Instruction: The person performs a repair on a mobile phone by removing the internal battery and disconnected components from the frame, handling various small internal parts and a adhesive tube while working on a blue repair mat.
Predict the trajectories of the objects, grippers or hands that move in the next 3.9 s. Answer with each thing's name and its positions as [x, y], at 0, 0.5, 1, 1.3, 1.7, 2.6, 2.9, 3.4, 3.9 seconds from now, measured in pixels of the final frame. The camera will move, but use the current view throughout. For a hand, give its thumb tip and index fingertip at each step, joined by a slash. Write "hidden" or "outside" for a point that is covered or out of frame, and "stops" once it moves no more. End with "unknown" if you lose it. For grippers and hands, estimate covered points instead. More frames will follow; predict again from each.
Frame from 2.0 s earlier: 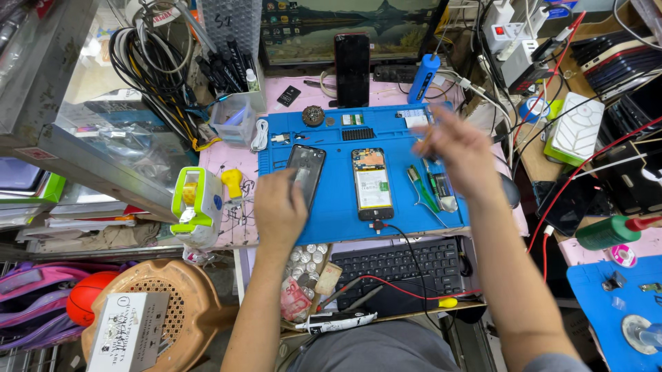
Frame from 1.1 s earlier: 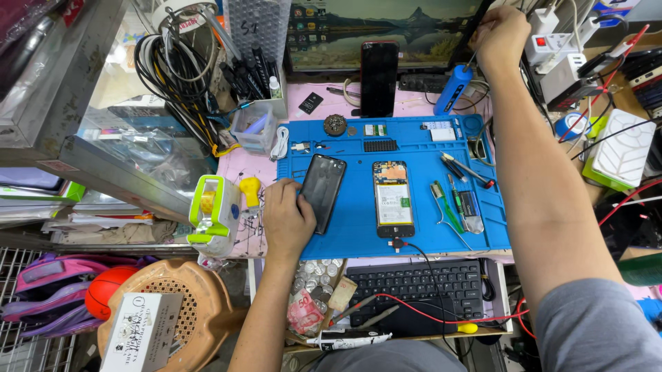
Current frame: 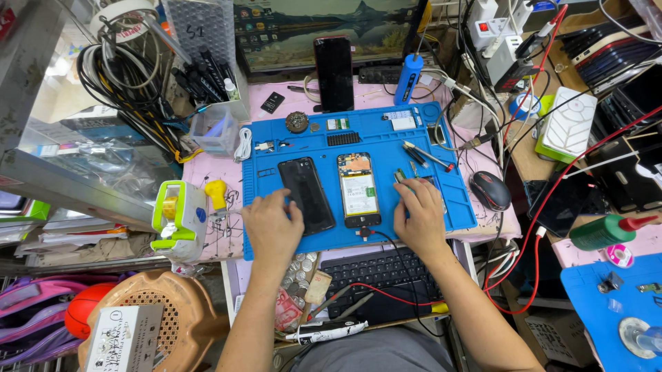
left hand: [291, 205]/[287, 194] [293, 200]/[293, 192] [295, 203]/[290, 192] [295, 203]/[291, 192] [296, 202]/[291, 191] [295, 203]/[291, 192] [295, 203]/[291, 191] [285, 196]/[286, 185] [282, 146]/[278, 143]

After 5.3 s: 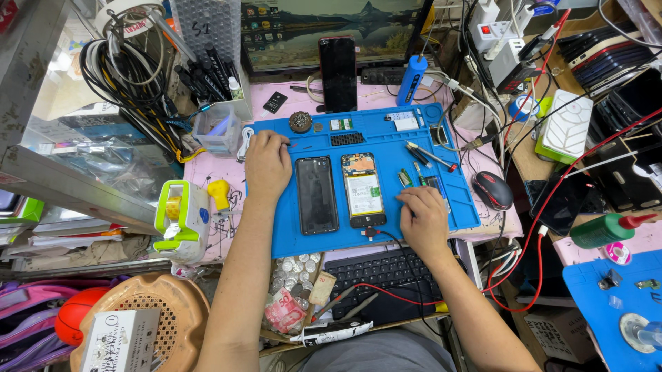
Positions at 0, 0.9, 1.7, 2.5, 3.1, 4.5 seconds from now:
left hand: [284, 146]/[286, 144] [268, 142]/[271, 134] [267, 153]/[270, 141] [267, 147]/[265, 129] [269, 148]/[269, 135] [318, 120]/[321, 116]

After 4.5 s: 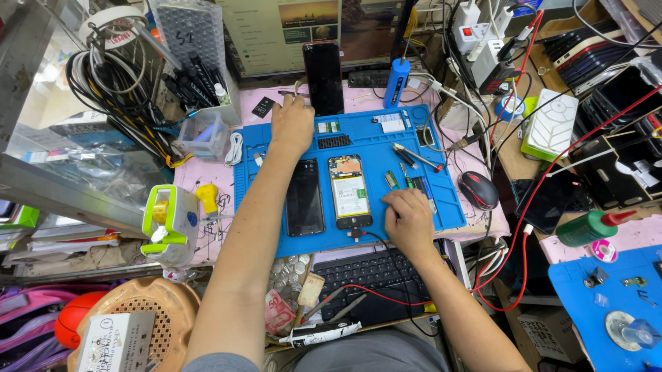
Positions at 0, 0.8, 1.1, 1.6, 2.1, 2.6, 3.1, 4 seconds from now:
cardboard tray of coins and banknotes: [287, 293] [287, 293] [287, 293] [279, 291] [280, 293] [275, 296] [256, 298] [250, 299]
left hand: [305, 124]/[308, 120] [167, 271]/[161, 266] [179, 280]/[179, 273] [285, 292]/[282, 281] [273, 287]/[268, 286] [297, 299]/[269, 274] [279, 298]/[246, 282] [291, 304]/[275, 290]

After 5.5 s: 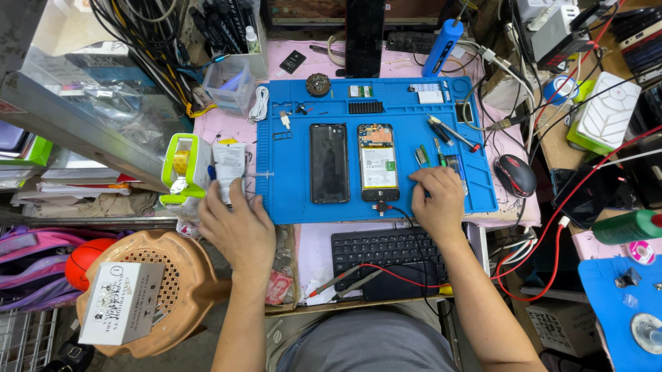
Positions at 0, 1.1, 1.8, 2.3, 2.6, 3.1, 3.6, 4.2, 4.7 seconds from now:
white adhesive tube: [229, 169] [228, 193] [256, 166] [253, 153] [240, 153] stops
green and white tape dispenser: [186, 173] [186, 173] [186, 173] [186, 173] [186, 173] [186, 173] [186, 173] [186, 173] [197, 134]
yellow plastic tool: [228, 142] [228, 142] [228, 142] [229, 150] [240, 151] [255, 153] [268, 154] stops
thin clear syringe: [254, 176] [289, 153] [296, 151] stops
left hand: [258, 200]/[239, 180] [289, 159]/[287, 154] [251, 188]/[232, 171] [257, 167]/[233, 163] [236, 150]/[228, 133] [265, 145]/[267, 129] [271, 180]/[259, 153] [222, 169]/[192, 159] [212, 156]/[170, 139]

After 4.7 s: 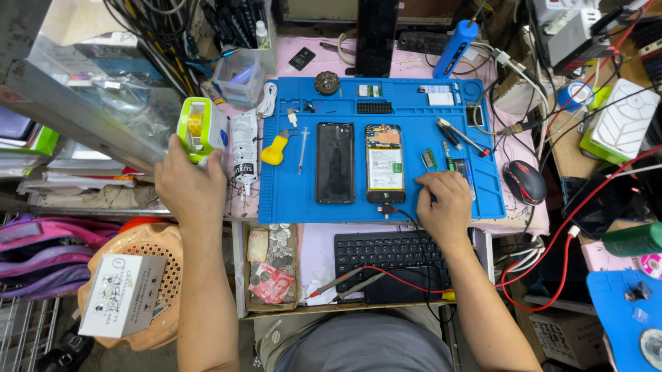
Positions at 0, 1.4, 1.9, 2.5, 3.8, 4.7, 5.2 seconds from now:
left hand: [217, 154]/[174, 136] [318, 183]/[317, 174] [314, 181]/[315, 174] [312, 184]/[313, 178] [316, 191]/[315, 178] [320, 197]/[317, 180] [315, 198]/[307, 178]
right hand: [428, 185]/[420, 181] [429, 190]/[422, 186] [428, 189]/[421, 185] [424, 187]/[417, 185] [426, 197]/[419, 194] [424, 199]/[425, 200] [422, 209]/[421, 202]

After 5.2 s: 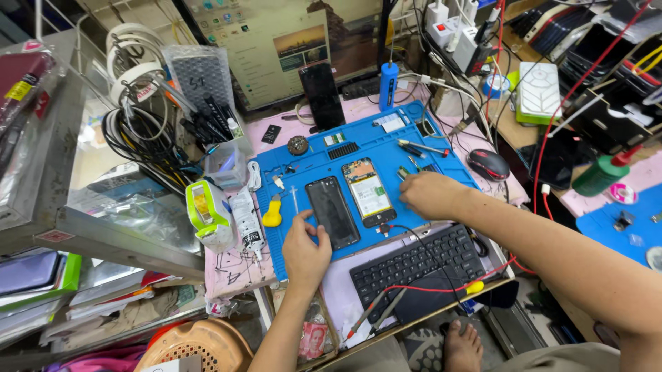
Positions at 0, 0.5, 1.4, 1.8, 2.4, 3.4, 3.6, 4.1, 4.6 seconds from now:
left hand: [322, 228]/[310, 213] [296, 172]/[288, 157] [303, 147]/[293, 121] [305, 154]/[294, 125] [291, 151]/[289, 145] [275, 151]/[275, 143] [284, 160]/[287, 153] [290, 162]/[292, 160] [299, 161]/[295, 161]
right hand: [416, 210]/[414, 205] [403, 204]/[404, 205] [411, 209]/[413, 205] [414, 205]/[395, 186] [413, 208]/[407, 198] [415, 210]/[407, 201] stops

